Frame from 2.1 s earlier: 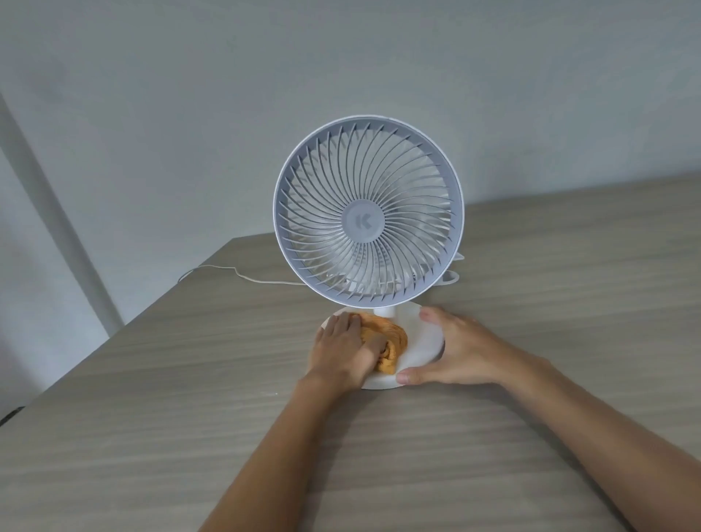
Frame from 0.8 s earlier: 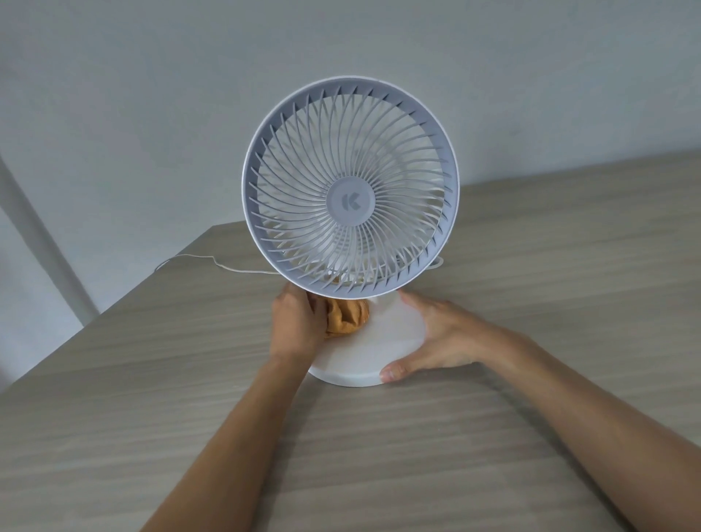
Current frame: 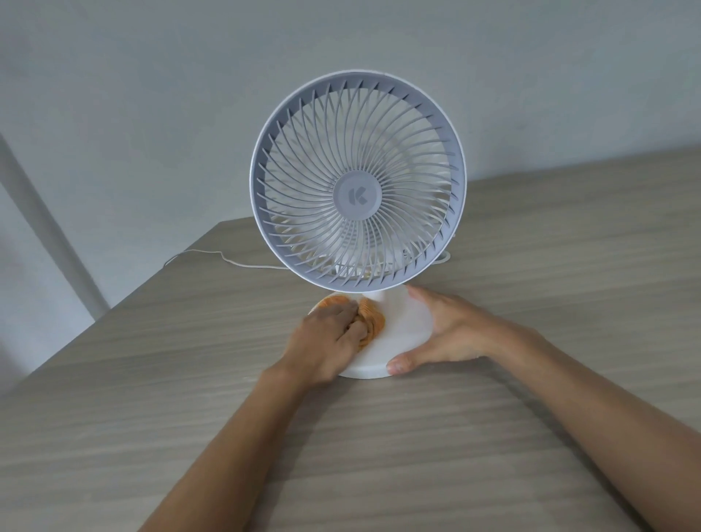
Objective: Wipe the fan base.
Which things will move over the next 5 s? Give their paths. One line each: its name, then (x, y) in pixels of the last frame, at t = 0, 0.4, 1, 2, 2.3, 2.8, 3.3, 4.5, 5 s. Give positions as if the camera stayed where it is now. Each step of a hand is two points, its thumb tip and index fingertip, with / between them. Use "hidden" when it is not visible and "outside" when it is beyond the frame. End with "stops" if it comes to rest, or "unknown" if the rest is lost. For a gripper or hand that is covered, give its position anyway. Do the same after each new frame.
orange cloth: (359, 317) (378, 342) (318, 299) (358, 317) (372, 324) (398, 323) (385, 342) (404, 309) (381, 337)
left hand: (358, 321)/(364, 323) (381, 349)/(390, 338) (322, 300)/(321, 296) (366, 317)/(360, 333) (381, 334)/(377, 318) (417, 321)/(417, 318) (329, 327)/(319, 305) (334, 332)/(321, 308) (334, 334)/(321, 308)
right hand: (394, 371)/(392, 284) (396, 377)/(404, 282) (399, 375)/(398, 286) (396, 375)/(404, 284) (395, 379)/(401, 290) (400, 381)/(402, 287) (391, 362)/(381, 301) (400, 311)/(398, 305) (356, 362)/(357, 337)

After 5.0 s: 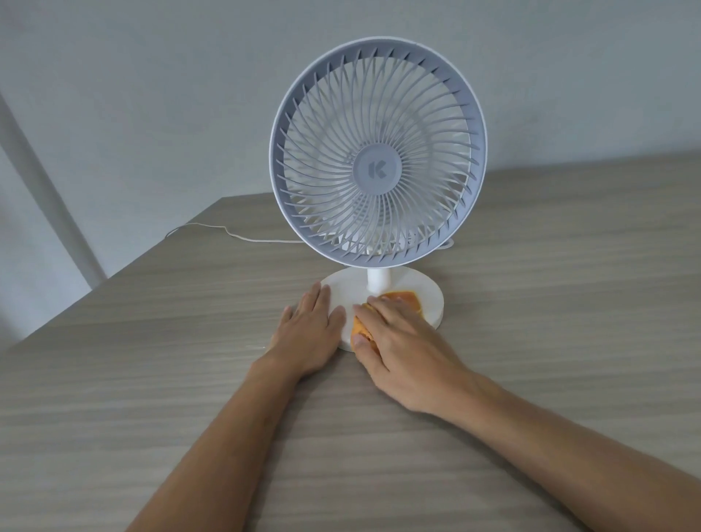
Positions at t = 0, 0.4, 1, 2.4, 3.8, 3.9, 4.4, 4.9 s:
orange cloth: (386, 313) (418, 301) (372, 327) (404, 292) (394, 294) (389, 302) (366, 350) (391, 333)
left hand: (338, 309)/(325, 284) (339, 308)/(327, 284) (328, 301)/(325, 281) (349, 306)/(325, 283) (349, 305)/(325, 283) (349, 306)/(325, 284) (329, 283)/(328, 273) (410, 339)/(382, 294)
right hand: (360, 335)/(361, 313) (412, 288)/(405, 277) (366, 327)/(345, 306) (400, 271)/(406, 287) (400, 280)/(403, 276) (394, 289)/(397, 281) (371, 306)/(352, 292) (413, 298)/(417, 280)

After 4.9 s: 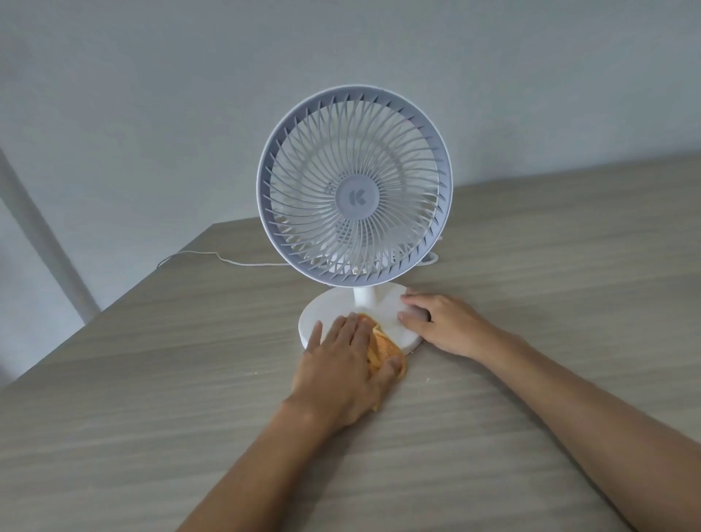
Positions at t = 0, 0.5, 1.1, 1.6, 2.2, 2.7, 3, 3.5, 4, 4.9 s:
orange cloth: (378, 351) (310, 328) (340, 300) (348, 334) (382, 348) (371, 357) (425, 298) (395, 295) (391, 299) (366, 328)
left hand: (396, 356)/(368, 313) (303, 312)/(306, 323) (342, 294)/(340, 304) (373, 333)/(368, 320) (391, 314)/(383, 307) (324, 307)/(312, 300) (347, 313)/(311, 293) (380, 339)/(321, 302) (382, 353)/(326, 306) (323, 303)/(318, 297)
right hand: (398, 316)/(402, 297) (405, 316)/(413, 323) (407, 311)/(417, 320) (412, 316)/(413, 315) (395, 295)/(392, 304) (378, 338)/(372, 329) (434, 271)/(436, 269) (389, 279)/(387, 272) (394, 294)/(384, 299) (367, 338)/(353, 326)

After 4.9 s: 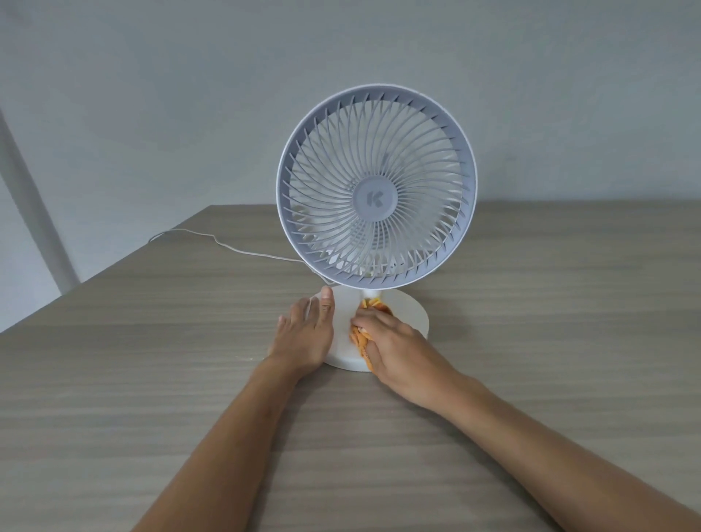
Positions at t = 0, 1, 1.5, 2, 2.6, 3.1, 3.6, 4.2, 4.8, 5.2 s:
orange cloth: (368, 327) (367, 329) (405, 315) (344, 335) (348, 329) (402, 311) (394, 310) (324, 295) (382, 345) (401, 300)
left hand: (327, 297)/(321, 291) (326, 293)/(322, 287) (328, 297)/(323, 292) (322, 286)/(321, 285) (319, 284)/(318, 283) (327, 297)/(326, 289) (326, 312)/(328, 287) (331, 292)/(325, 281) (327, 291)/(311, 283) (329, 296)/(322, 280)
right hand: (369, 336)/(354, 324) (370, 336)/(357, 329) (409, 313)/(398, 305) (347, 348)/(334, 350) (348, 340)/(341, 340) (409, 308)/(396, 308) (399, 312)/(392, 314) (324, 312)/(327, 322) (387, 344)/(353, 338) (401, 296)/(392, 299)

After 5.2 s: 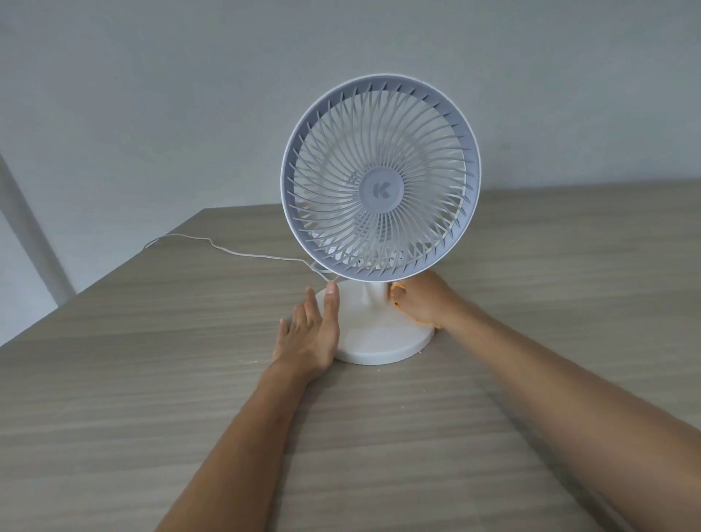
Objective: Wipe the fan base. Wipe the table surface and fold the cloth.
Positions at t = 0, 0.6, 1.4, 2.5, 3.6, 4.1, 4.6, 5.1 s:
orange cloth: (403, 294) (408, 310) (436, 364) (430, 344) (311, 377) (257, 368) (281, 426) (338, 456)
left hand: (331, 294)/(323, 278) (340, 295)/(312, 285) (393, 345)/(363, 310) (309, 324)/(300, 317) (336, 363)/(282, 336) (282, 356)/(245, 344) (308, 412)/(254, 382) (354, 464)/(314, 414)
right hand: (404, 289)/(395, 293) (410, 311)/(391, 297) (453, 326)/(412, 306) (432, 349)/(422, 331) (417, 308)/(409, 300) (427, 314)/(418, 307) (353, 457)/(334, 401) (364, 462)/(368, 439)

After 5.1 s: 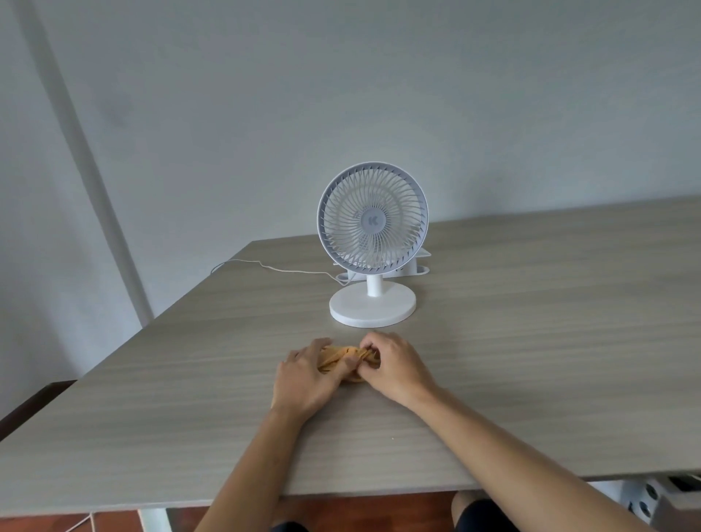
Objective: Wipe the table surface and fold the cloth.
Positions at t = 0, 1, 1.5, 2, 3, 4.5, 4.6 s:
orange cloth: (347, 361) (356, 351) (337, 307) (332, 321) (342, 373) (372, 415) (373, 410)
left hand: (354, 356)/(335, 345) (325, 333)/(322, 330) (314, 265)/(297, 267) (261, 204)/(255, 212) (239, 342)/(242, 343) (310, 379)/(306, 373) (306, 369)/(301, 363)
right hand: (361, 364)/(364, 355) (383, 315)/(375, 311) (372, 258)/(375, 258) (322, 275)/(337, 276) (432, 354)/(423, 346) (432, 414)/(440, 394) (445, 412)/(453, 399)

